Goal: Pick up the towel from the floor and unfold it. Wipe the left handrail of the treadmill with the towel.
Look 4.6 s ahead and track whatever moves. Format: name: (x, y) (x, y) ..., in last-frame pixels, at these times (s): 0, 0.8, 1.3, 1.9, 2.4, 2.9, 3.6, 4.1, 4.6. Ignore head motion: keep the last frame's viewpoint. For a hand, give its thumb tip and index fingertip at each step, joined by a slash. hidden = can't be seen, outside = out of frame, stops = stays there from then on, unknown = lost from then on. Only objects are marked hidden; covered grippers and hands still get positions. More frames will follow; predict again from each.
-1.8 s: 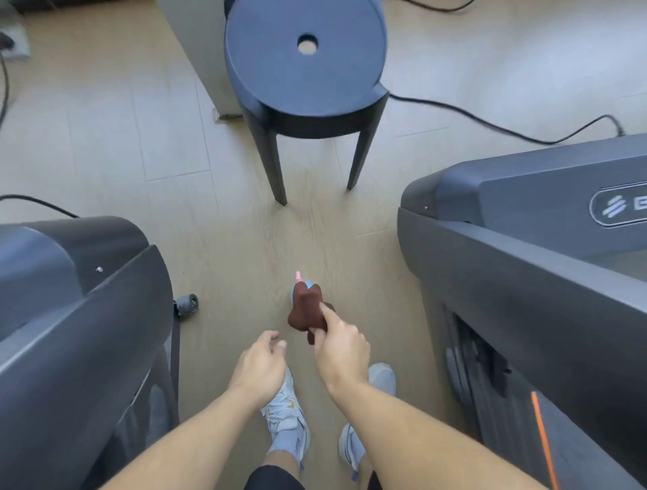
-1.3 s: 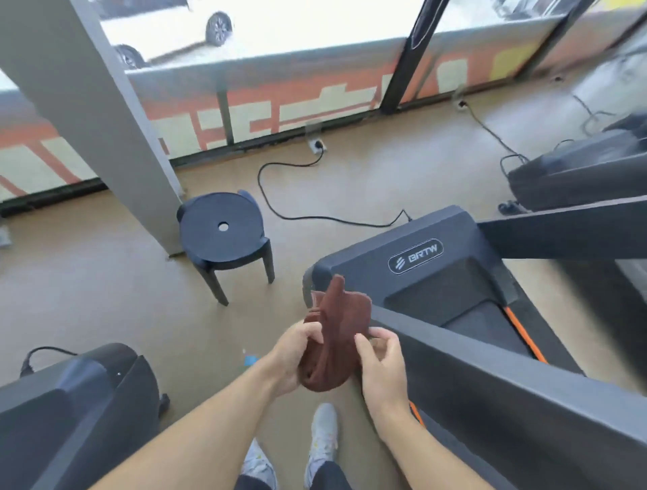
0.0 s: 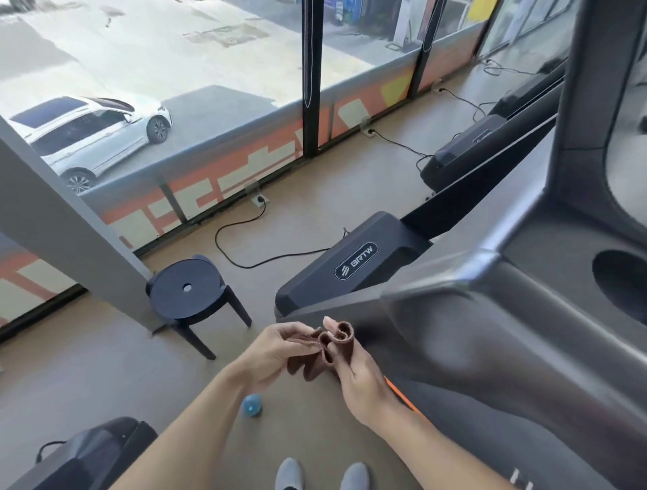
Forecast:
brown towel: (321, 352) (400, 369) (605, 353) (595, 369) outside outside outside outside outside
left hand: (325, 351)/(321, 344) (360, 350)/(356, 321) (569, 232)/(579, 207) (554, 236)/(529, 186) outside/(624, 321) (601, 220)/(562, 177) (564, 173)/(509, 215) (549, 170)/(499, 203) (541, 163)/(498, 180)
right hand: (331, 344)/(326, 323) (423, 333)/(436, 337) (626, 328)/outside (572, 269)/(558, 214) outside outside (637, 321)/(572, 289) outside/(587, 282) (617, 318)/(565, 242)

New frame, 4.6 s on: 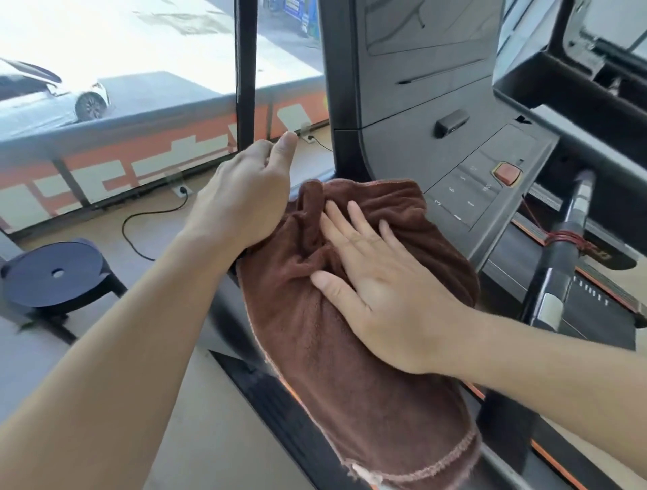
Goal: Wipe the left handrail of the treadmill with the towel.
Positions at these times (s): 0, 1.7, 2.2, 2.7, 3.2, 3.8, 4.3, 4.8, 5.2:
brown towel: (349, 333) outside (420, 457) outside outside outside outside outside outside
left hand: (290, 129)/(287, 152) outside/(323, 398) unknown
right hand: (316, 269)/(316, 208) outside/(378, 372) (395, 451)/(346, 354) outside outside outside outside outside outside

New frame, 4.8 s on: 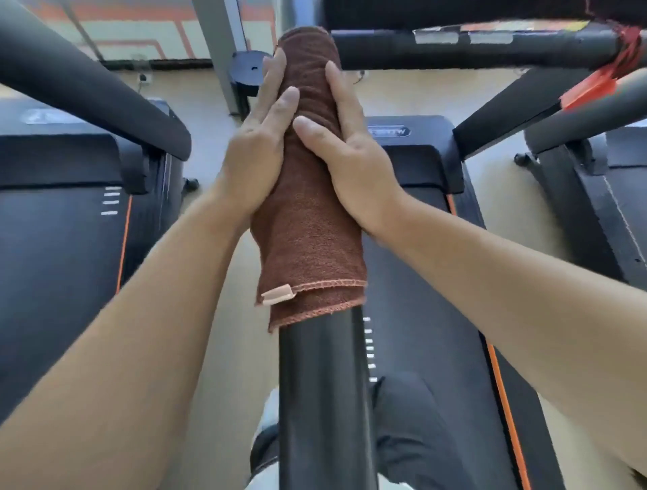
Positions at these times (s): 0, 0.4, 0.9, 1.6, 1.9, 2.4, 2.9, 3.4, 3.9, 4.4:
brown towel: (306, 187) (320, 281) (312, 182) (317, 192) (330, 382) (337, 448) (316, 230) (331, 378) (426, 328) outside
left hand: (304, 88)/(290, 57) (291, 233)/(280, 190) (289, 101)/(277, 73) (299, 116)/(280, 83) (301, 317)/(274, 254) (289, 378)/(269, 309) (292, 135)/(278, 106) (281, 314)/(269, 257) (467, 405)/(493, 328) (579, 276)/(521, 290)
right hand: (295, 123)/(327, 70) (296, 260)/(336, 169) (306, 94)/(338, 65) (308, 121)/(343, 116) (325, 335)/(360, 258) (327, 406)/(366, 311) (303, 154)/(336, 143) (316, 412)/(348, 271) (384, 293)/(379, 287) outside/(566, 207)

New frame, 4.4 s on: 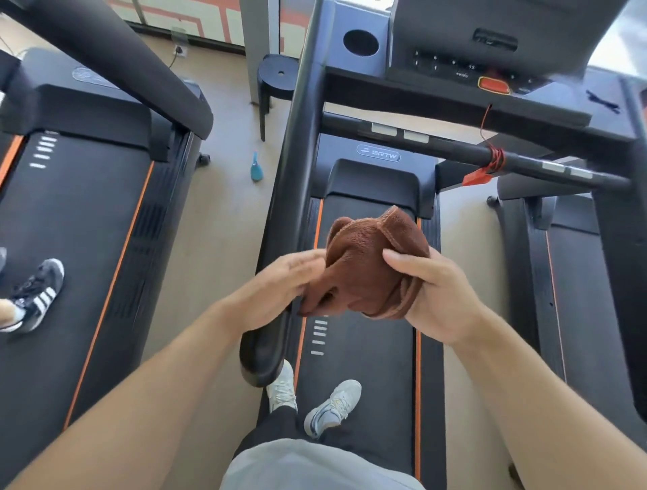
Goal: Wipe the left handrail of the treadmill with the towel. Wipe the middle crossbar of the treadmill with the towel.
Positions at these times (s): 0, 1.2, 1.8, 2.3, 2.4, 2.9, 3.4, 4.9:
brown towel: (366, 267) (285, 236) (307, 159) (288, 225) (281, 265) (277, 303) (354, 173) (416, 156)
left hand: (337, 258)/(348, 268) (276, 205)/(266, 191) (301, 114)/(286, 101) (282, 202)/(267, 183) (273, 242)/(261, 217) (263, 239)/(280, 263) (334, 113)/(322, 108) (378, 115)/(372, 102)
right hand: (381, 256)/(359, 241) (290, 204)/(315, 194) (311, 124)/(314, 145) (293, 202)/(310, 197) (286, 243)/(305, 233) (288, 270)/(285, 286) (377, 176)/(387, 182) (427, 167)/(422, 152)

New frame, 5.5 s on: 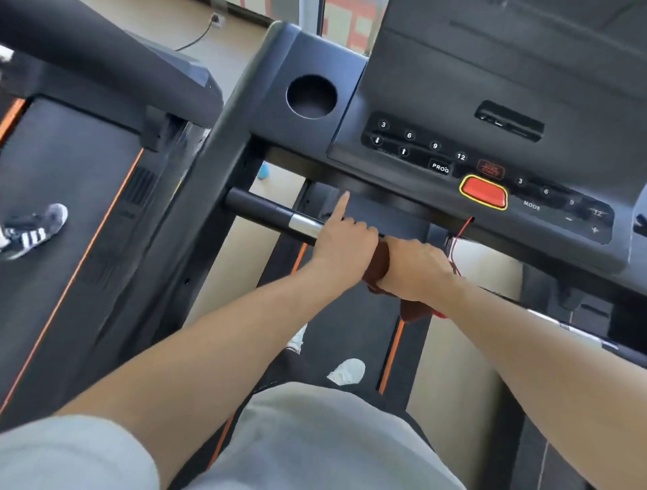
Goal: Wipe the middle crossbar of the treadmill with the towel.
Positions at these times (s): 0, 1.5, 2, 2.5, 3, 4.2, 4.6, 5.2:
brown towel: (380, 265) (251, 219) (272, 219) (313, 234) (388, 269) (393, 270) (315, 235) (322, 243)
left hand: (348, 251)/(357, 239) (236, 129)/(254, 130) (238, 140)/(255, 142) (287, 257)/(307, 207) (373, 261)/(371, 248) (378, 266)/(383, 252) (279, 229)/(290, 219) (302, 198)/(268, 206)
right hand: (376, 276)/(385, 254) (223, 218)/(245, 190) (278, 235)/(261, 197) (323, 241)/(323, 221) (400, 286)/(404, 263) (400, 290)/(408, 268) (313, 254)/(320, 223) (351, 225)/(377, 250)

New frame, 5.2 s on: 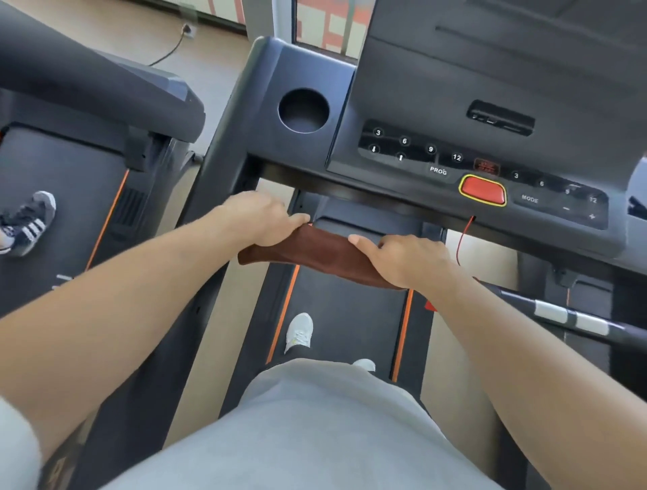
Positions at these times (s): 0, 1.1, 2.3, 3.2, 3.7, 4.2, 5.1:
brown towel: (329, 255) (601, 342) (576, 325) (575, 325) (602, 330) (504, 298) (534, 317)
left hand: (304, 213)/(270, 223) (571, 316)/(596, 263) (469, 279)/(457, 276) (471, 278)/(470, 261) (473, 272)/(481, 270) (475, 265)/(475, 263) (464, 266)/(485, 255)
right hand: (356, 235)/(383, 256) outside (565, 336)/(561, 315) (518, 322)/(516, 300) (596, 348)/(601, 331) (493, 313)/(496, 290) (513, 305)/(522, 306)

